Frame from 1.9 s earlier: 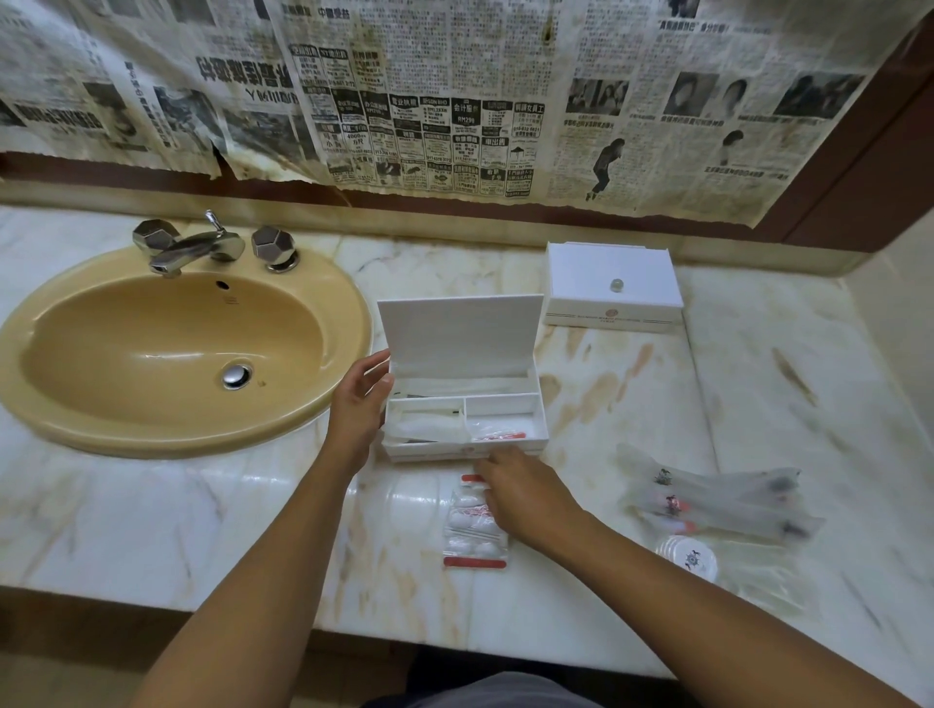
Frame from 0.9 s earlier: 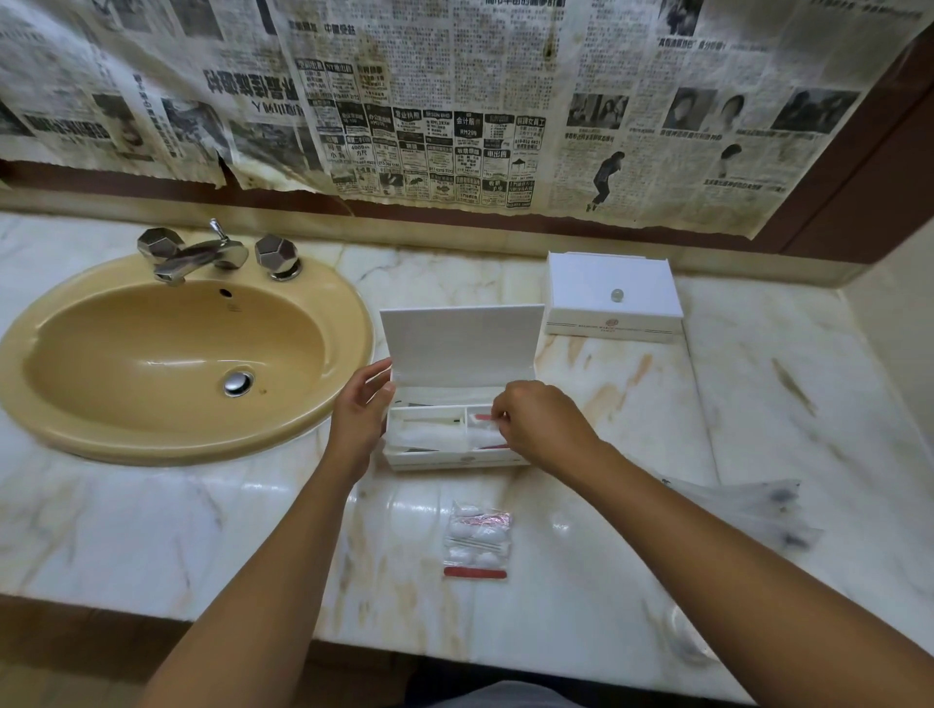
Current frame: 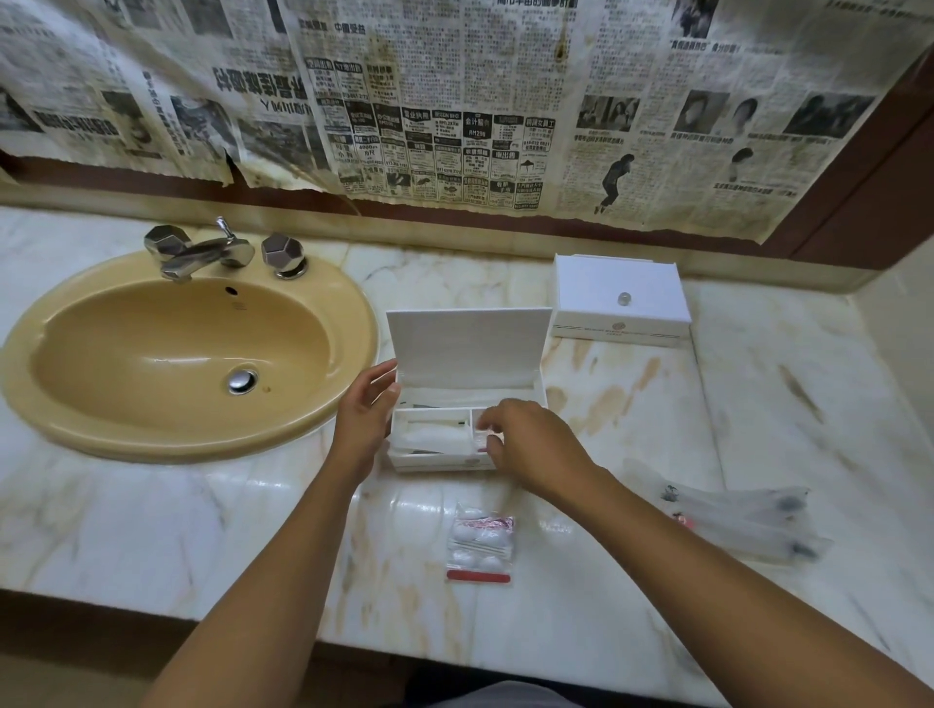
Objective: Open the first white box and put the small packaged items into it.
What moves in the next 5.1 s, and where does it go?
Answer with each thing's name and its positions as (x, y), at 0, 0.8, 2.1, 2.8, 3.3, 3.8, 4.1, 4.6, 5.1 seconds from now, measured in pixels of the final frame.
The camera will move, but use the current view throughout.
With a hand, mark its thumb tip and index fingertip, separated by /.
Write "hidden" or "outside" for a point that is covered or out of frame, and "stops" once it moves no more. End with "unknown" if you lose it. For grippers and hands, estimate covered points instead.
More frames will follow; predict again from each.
small clear packet with orange-red nail file: (483, 435) (505, 426) (505, 426) (505, 426) hidden hidden hidden hidden hidden
small clear packet of cotton swabs: (480, 550) (470, 531) hidden (505, 440) hidden hidden hidden hidden hidden
small clear packet with red nail file: (485, 527) (485, 527) (485, 527) (472, 523) (495, 432) (488, 435) (485, 437) (505, 439) (505, 439)
small clear packet with red nail file: (479, 574) (479, 574) (479, 574) (479, 574) (479, 574) (479, 574) (479, 574) (479, 574) (468, 550)
right hand: (494, 433)/(478, 422) (493, 504)/(475, 494) (483, 434)/(473, 427) (490, 517)/(475, 502) (533, 418)/(513, 416) (531, 423)/(518, 429) (517, 431)/(512, 445) (475, 488)/(471, 488) (483, 542)/(468, 523)

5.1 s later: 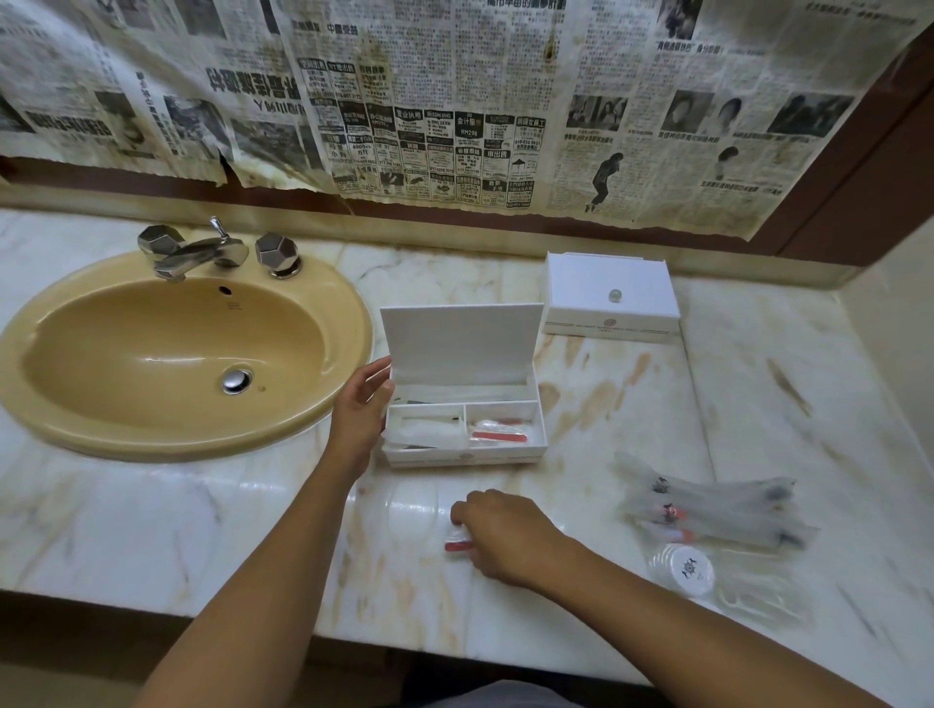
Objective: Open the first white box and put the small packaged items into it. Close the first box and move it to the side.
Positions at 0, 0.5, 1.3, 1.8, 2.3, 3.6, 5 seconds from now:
white hinged box with printed front: (463, 422) (463, 422) (463, 422) (463, 422) (463, 422) (458, 411) (461, 306)
small clear packet with red nail file: (463, 543) (488, 418) (500, 423) (508, 426) (508, 426) hidden hidden
left hand: (392, 380)/(391, 361) (392, 379)/(392, 359) (393, 379)/(394, 360) (393, 379)/(393, 359) (392, 381)/(393, 360) (381, 381)/(394, 366) (406, 289)/(407, 279)
right hand: (477, 535)/(463, 516) (490, 422)/(492, 410) (464, 422)/(497, 443) (391, 448)/(441, 465) (377, 458)/(408, 443) (468, 391)/(452, 390) (500, 290)/(534, 277)

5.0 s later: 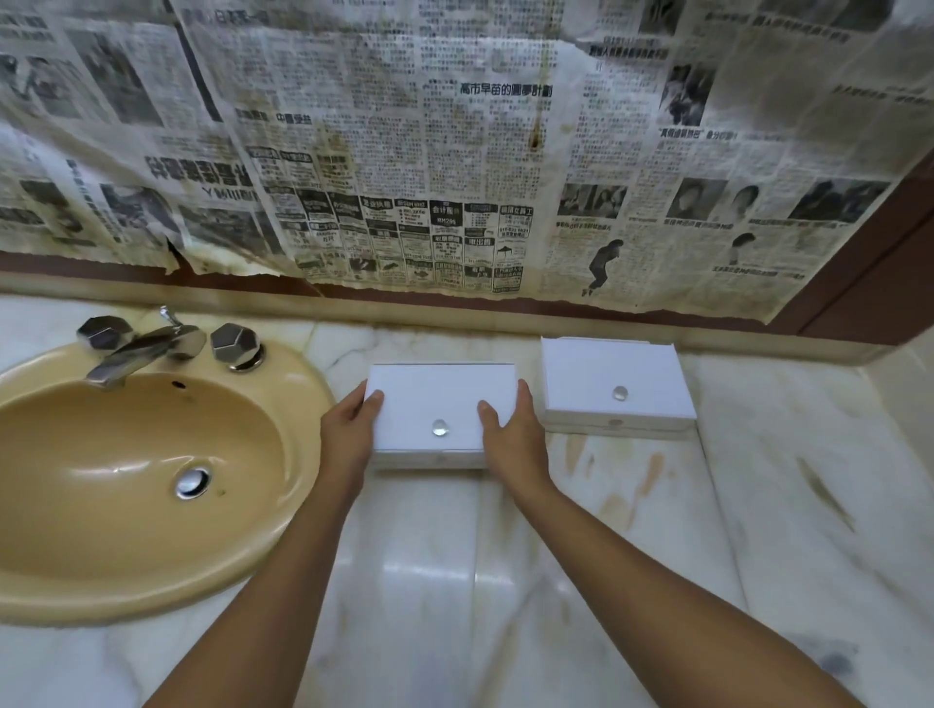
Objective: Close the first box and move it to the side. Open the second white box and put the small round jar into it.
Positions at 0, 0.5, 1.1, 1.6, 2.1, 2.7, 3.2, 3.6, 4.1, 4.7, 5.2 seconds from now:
white hinged box with printed front: (442, 415) (443, 378) stops
white hinged box with silver knob: (616, 387) (616, 387) (616, 387) (612, 383) (612, 452) (504, 628) (489, 643) (489, 641) (495, 664) (492, 646) (494, 635)
left hand: (378, 396)/(381, 380) (387, 357)/(387, 347) (564, 339)/(551, 311) (574, 357)/(557, 334) (557, 419)/(550, 388) (432, 597)/(434, 557) (415, 607)/(412, 561) (388, 593)/(402, 558) (387, 599)/(414, 572) (409, 547)/(414, 558) (408, 547)/(413, 559)
right hand: (487, 398)/(526, 376) (485, 367)/(522, 351) (628, 338)/(651, 313) (645, 370)/(676, 349) (654, 428)/(683, 395) (545, 621)/(567, 560) (526, 651)/(537, 589) (485, 678)/(496, 665) (494, 554)/(512, 580) (514, 469)/(508, 455) (662, 569)/(653, 541)

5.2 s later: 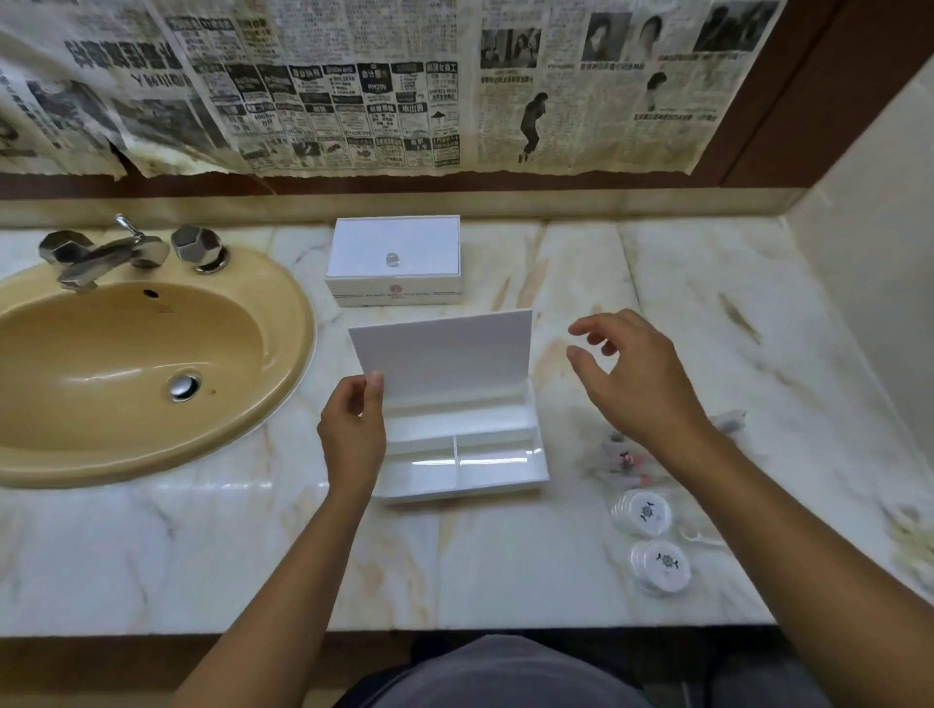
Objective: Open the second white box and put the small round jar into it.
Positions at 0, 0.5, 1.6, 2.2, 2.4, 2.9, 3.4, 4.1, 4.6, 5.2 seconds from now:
small round white jar: (648, 512) (630, 511) (574, 475) (575, 474) (575, 474) (575, 474) (575, 474) (571, 466) (421, 457) (402, 471)
stack of small round white jars: (661, 565) (661, 565) hidden (633, 562) (632, 559) (607, 517) (604, 512) (594, 514) stops
right hand: (574, 343)/(569, 327) (601, 514)/(619, 462) (564, 486)/(564, 438) (649, 576)/(617, 525) (642, 566)/(621, 533) (597, 528)/(589, 487) (609, 529)/(598, 493) (561, 475)/(571, 443) (409, 462)/(429, 444) (375, 472)/(395, 451)

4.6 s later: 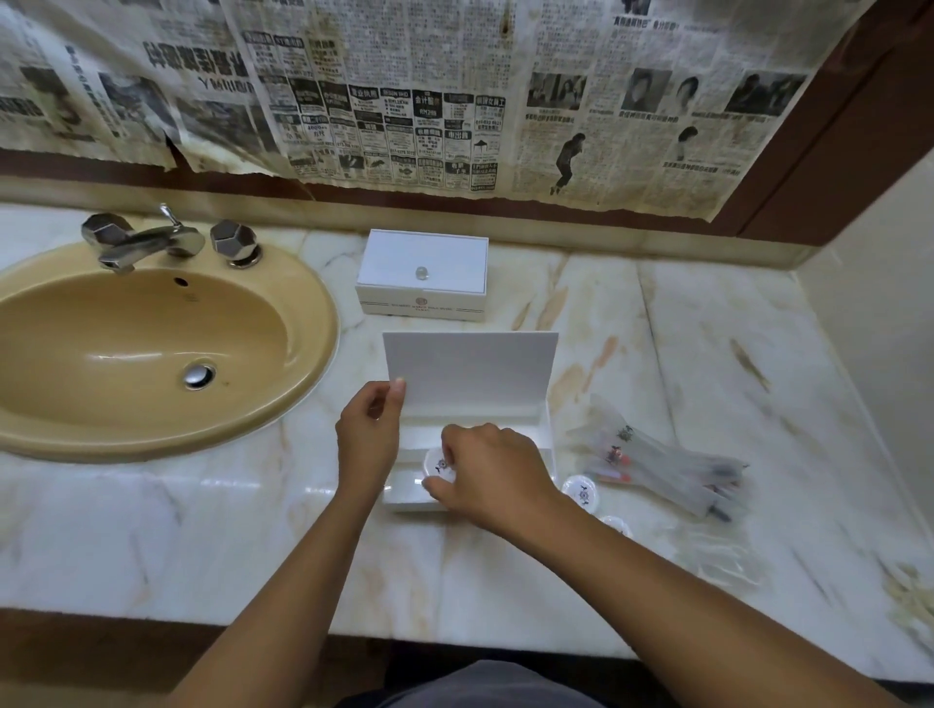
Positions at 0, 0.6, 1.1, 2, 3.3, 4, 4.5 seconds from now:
small round white jar: (441, 464) (418, 478) (402, 487) (414, 486) hidden hidden hidden
small round white jar: (579, 493) (579, 493) (579, 493) (578, 490) hidden (402, 485) (411, 486)
right hand: (428, 468)/(448, 453) (390, 476)/(410, 458) (399, 475)/(418, 470) (576, 490)/(575, 467) (390, 482)/(418, 470) (391, 476)/(415, 472) (491, 417)/(500, 411)

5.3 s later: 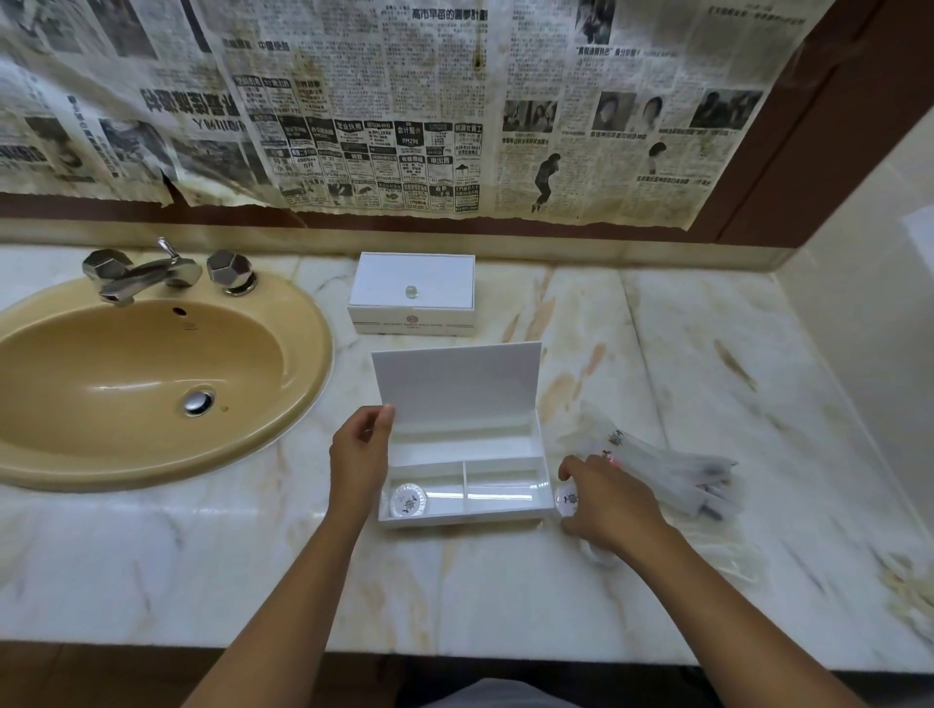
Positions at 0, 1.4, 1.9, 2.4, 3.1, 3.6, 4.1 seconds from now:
small round white jar: (568, 498) (401, 500) (402, 500) (406, 500) (406, 500) (406, 500) hidden
small round white jar: hidden (564, 502) (564, 502) (568, 495) (573, 486) (429, 486) hidden
right hand: (566, 504)/(561, 472) (385, 496)/(408, 472) (393, 493)/(415, 488) (531, 445)/(529, 433) (569, 493)/(568, 470) (413, 489)/(432, 473) (396, 489)/(408, 477)

